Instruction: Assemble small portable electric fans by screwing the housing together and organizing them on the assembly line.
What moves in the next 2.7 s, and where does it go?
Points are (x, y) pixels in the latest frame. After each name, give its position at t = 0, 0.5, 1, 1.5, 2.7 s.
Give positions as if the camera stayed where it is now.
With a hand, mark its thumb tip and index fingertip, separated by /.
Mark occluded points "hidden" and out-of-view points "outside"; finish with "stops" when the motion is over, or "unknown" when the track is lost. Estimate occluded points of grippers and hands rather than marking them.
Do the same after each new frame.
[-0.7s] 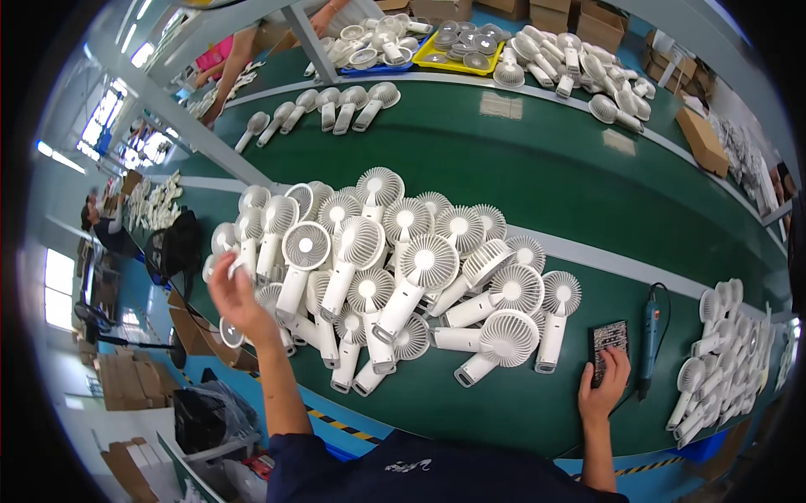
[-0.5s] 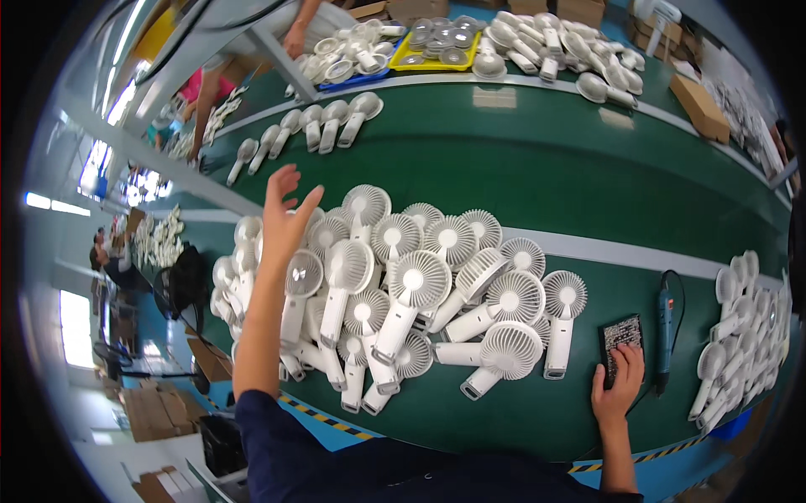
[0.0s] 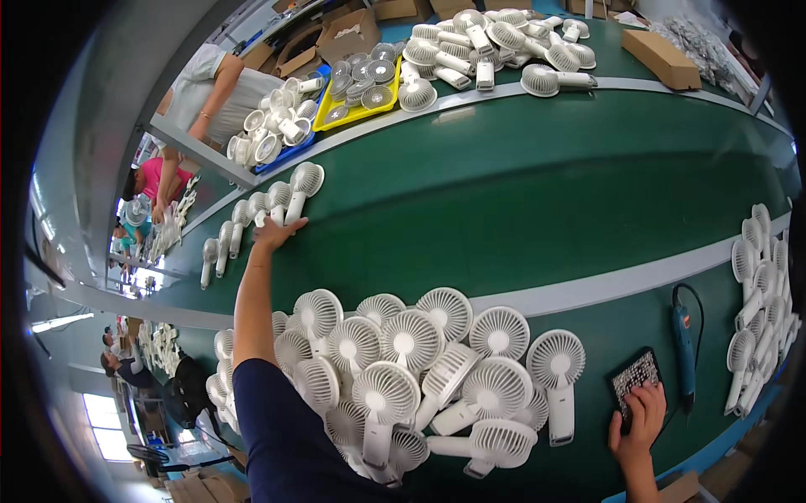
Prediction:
bunch of white handheld fans: (283, 199) (289, 193) (242, 291) outside (434, 462)
left hand: (303, 220)/(262, 214) (296, 223)/(288, 223) (275, 360)/(256, 327) outside (448, 481)/(414, 472)
right hand: (619, 413)/(629, 397) (619, 411)/(628, 395) (625, 392)/(635, 376) (617, 391)/(625, 374) (618, 396)/(626, 379)

